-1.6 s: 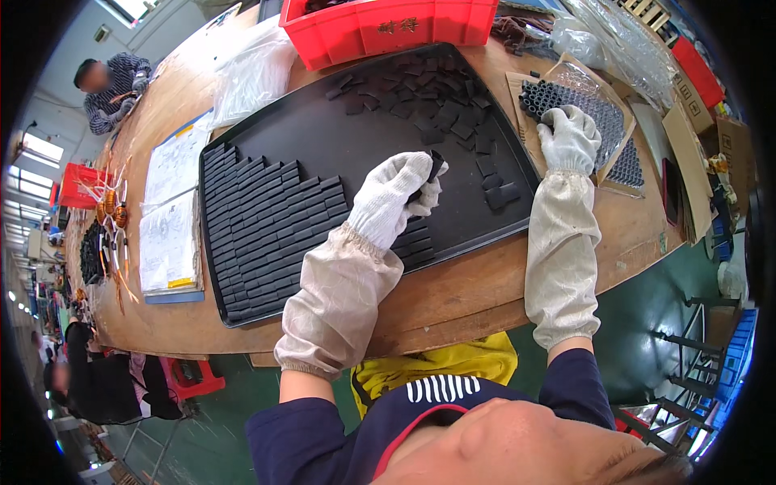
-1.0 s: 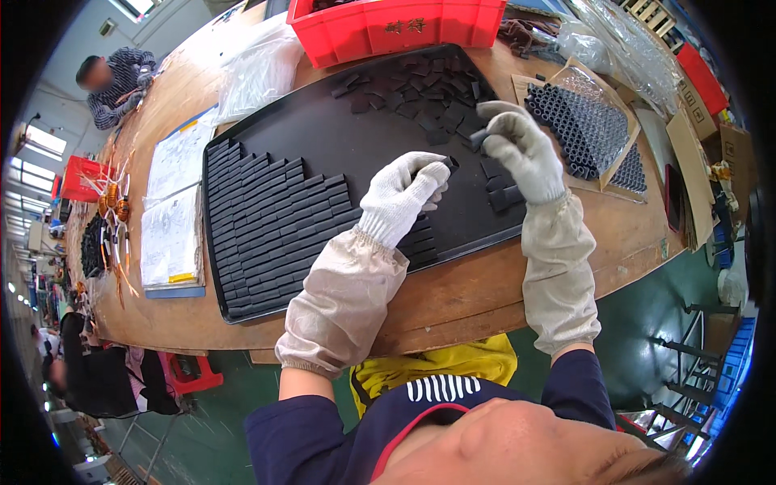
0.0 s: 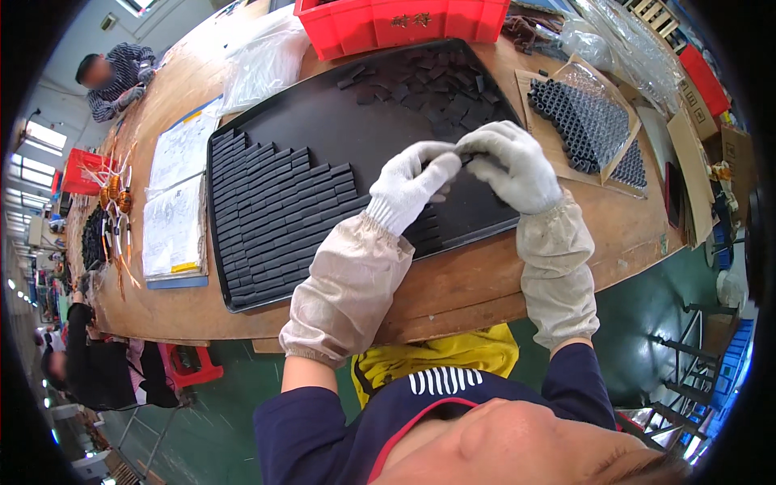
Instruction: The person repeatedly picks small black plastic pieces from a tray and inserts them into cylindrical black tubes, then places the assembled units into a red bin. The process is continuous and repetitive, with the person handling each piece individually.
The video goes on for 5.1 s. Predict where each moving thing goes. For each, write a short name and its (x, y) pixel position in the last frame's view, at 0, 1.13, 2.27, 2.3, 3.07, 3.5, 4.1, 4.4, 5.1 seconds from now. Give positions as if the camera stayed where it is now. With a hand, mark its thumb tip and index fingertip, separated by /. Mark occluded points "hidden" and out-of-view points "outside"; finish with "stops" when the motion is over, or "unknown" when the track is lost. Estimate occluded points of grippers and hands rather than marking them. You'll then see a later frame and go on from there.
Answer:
black rubber sleeve: hidden (449, 192) (479, 189) (478, 189) (477, 180) (472, 179) (480, 188) (459, 213) hidden
left hand: (450, 156)/(456, 153) (420, 139)/(472, 155) (474, 188)/(475, 181) (474, 190)/(474, 182) (469, 188)/(474, 175) (463, 183)/(466, 174) (472, 192)/(472, 182) (456, 158)/(464, 154) (428, 142)/(473, 154)
right hand: (477, 168)/(468, 147) (470, 206)/(464, 177) (494, 196)/(495, 184) (494, 198)/(494, 185) (576, 168)/(581, 159) (501, 184)/(504, 172) (486, 194)/(485, 175) (481, 222)/(469, 207) (467, 209)/(467, 178)

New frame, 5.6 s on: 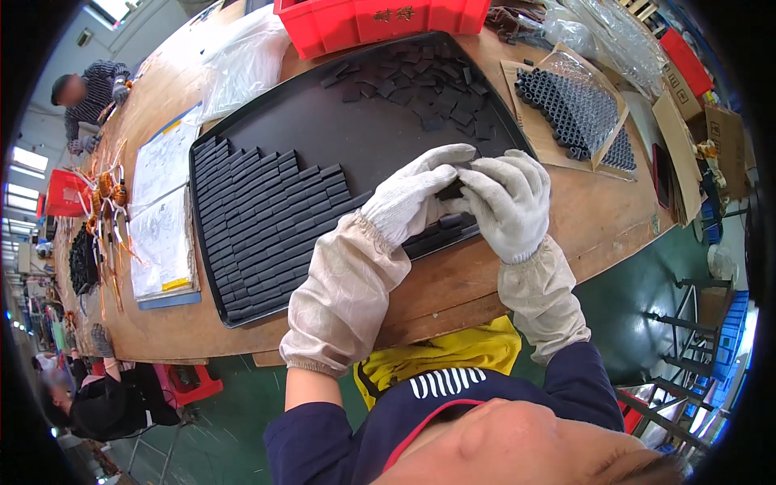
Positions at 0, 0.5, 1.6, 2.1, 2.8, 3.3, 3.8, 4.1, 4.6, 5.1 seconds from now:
black rubber sleeve: (458, 172) (480, 179) (475, 176) (479, 180) (476, 182) (440, 207) hidden hidden hidden hidden
small gray cylindrical tube: hidden hidden hidden (555, 152) (483, 183) hidden hidden hidden hidden hidden
black rubber sleeve: hidden hidden hidden hidden hidden hidden (441, 189) (445, 187) (481, 188) (476, 178)
left hand: (448, 167)/(467, 153) (471, 186)/(473, 183) (468, 182)/(469, 175) (471, 186)/(472, 179) (474, 186)/(473, 181) (437, 143)/(454, 147) (430, 137)/(466, 151) (428, 138)/(464, 149) (477, 198)/(480, 188) (470, 186)/(475, 180)
right hand: (472, 193)/(473, 176) (491, 187)/(491, 169) (577, 156)/(583, 147) (553, 160)/(557, 146) (487, 198)/(487, 181) (476, 211)/(457, 201) (482, 196)/(480, 175) (464, 203)/(460, 179) (494, 198)/(488, 185) (580, 156)/(583, 142)

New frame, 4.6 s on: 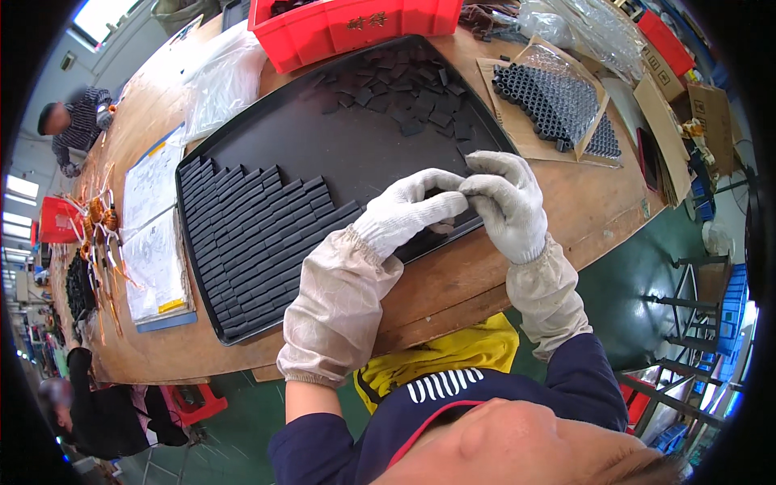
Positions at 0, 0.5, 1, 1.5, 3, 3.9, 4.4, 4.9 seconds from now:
black rubber sleeve: (463, 189) (458, 179) (454, 174) (430, 157) (428, 163) stops
small gray cylindrical tube: hidden hidden (563, 146) (451, 131) (447, 162) (441, 166) (447, 159) (447, 158)
left hand: (460, 200)/(463, 189) (452, 188)/(457, 181) (445, 176)/(455, 172) (425, 160)/(436, 151) (413, 163)/(419, 149) (421, 169)/(428, 156) (429, 175)/(426, 146) (437, 177)/(430, 147)
right hand: (478, 198)/(469, 186) (563, 148)/(565, 133) (559, 149)/(568, 139) (460, 140)/(450, 121) (455, 163)/(452, 153) (449, 170)/(448, 158) (454, 161)/(452, 155) (455, 158)/(452, 150)

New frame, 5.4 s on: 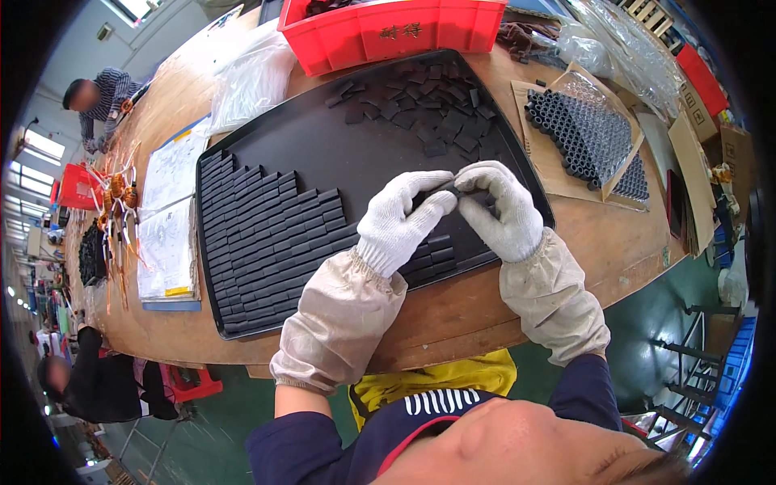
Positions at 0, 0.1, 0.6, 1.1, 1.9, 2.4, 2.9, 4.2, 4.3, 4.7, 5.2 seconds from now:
black rubber sleeve: (447, 188) (451, 191) (428, 225) hidden hidden hidden hidden hidden hidden hidden hidden
black rubber sleeve: hidden hidden hidden (435, 213) (455, 199) (457, 197) (453, 192) (460, 200) (460, 199) (467, 203) (469, 256)
left hand: (447, 201)/(444, 177) (448, 201)/(446, 179) (419, 170)/(432, 163) (404, 167)/(451, 174) (440, 191)/(459, 190) (444, 200)/(456, 199) (442, 195)/(453, 193) (457, 209)/(456, 197) (457, 208)/(457, 196) (459, 208)/(459, 198) (432, 180)/(450, 181)
right hand: (466, 200)/(462, 183) (467, 201)/(463, 182) (460, 234)/(444, 225) (451, 232)/(442, 198) (474, 200)/(465, 188) (491, 176)/(489, 157) (566, 162)/(574, 156) (483, 200)/(486, 185) (479, 204)/(481, 188) (476, 212)/(467, 193) (485, 257)/(474, 247)

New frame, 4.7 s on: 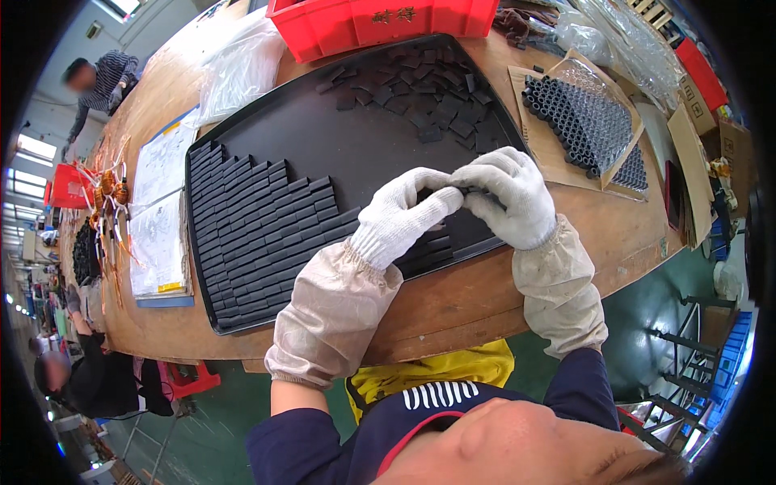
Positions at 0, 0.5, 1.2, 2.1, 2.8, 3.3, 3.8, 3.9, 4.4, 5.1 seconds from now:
black rubber sleeve: (464, 190) (466, 245) hidden (463, 246) stops
black rubber sleeve: hidden hidden (437, 205) (458, 190) (457, 181) (453, 176) (458, 179) (454, 181) (452, 186) (468, 206)
small gray cylindrical tube: hidden hidden hidden hidden hidden hidden (516, 129) (482, 154) (462, 180) hidden
left hand: (456, 195)/(455, 185) (427, 166)/(446, 167) (413, 162)/(455, 165) (447, 194)/(455, 191) (446, 184)/(456, 179) (442, 179)/(453, 172) (448, 185)/(456, 178) (444, 187)/(450, 181) (450, 191)/(452, 187) (440, 173)/(437, 158)
right hand: (473, 199)/(464, 180) (482, 245)/(471, 235) (456, 217)/(448, 193) (549, 129)/(554, 123) (559, 127)/(567, 122) (556, 136)/(561, 125) (519, 135)/(525, 125) (487, 159)/(490, 148) (468, 184)/(467, 172) (480, 219)/(470, 202)

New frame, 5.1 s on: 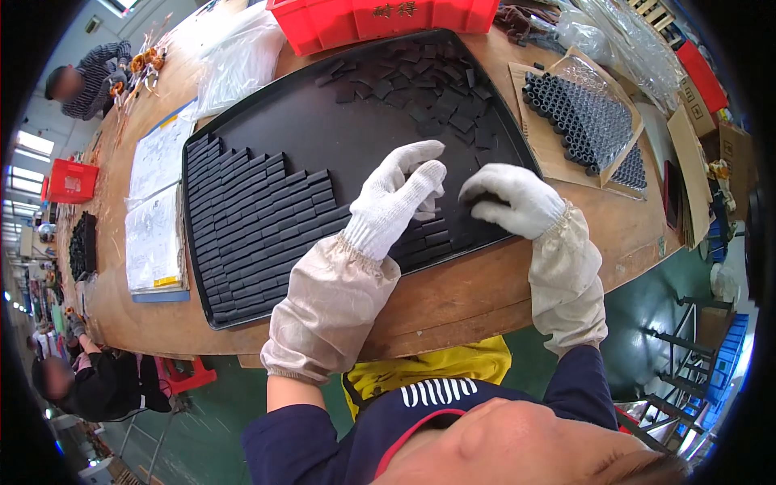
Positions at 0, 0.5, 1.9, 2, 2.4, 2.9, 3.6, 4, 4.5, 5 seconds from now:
black rubber sleeve: (467, 201) (458, 229) stops
black rubber sleeve: hidden hidden (456, 179) (455, 178) (453, 174) (455, 175) (456, 180) (436, 166) (218, 140) (233, 149)
small gray cylindrical tube: hidden hidden hidden hidden hidden (497, 141) (464, 178) hidden hidden hidden
left hand: (439, 167)/(436, 152) (430, 161)/(439, 153) (453, 190)/(456, 180) (448, 188)/(453, 180) (448, 182)/(452, 174) (445, 188)/(451, 174) (453, 189)/(452, 173) (426, 181)/(433, 162) (223, 145)/(221, 136) (227, 149)/(229, 136)
right hand: (478, 214)/(469, 197) (471, 206)/(460, 195) (490, 158)/(492, 131) (519, 139)/(526, 118) (563, 142)/(572, 134) (504, 146)/(507, 136) (470, 187)/(468, 172) (469, 169)/(462, 158) (461, 171)/(456, 166) (460, 180)/(455, 174)

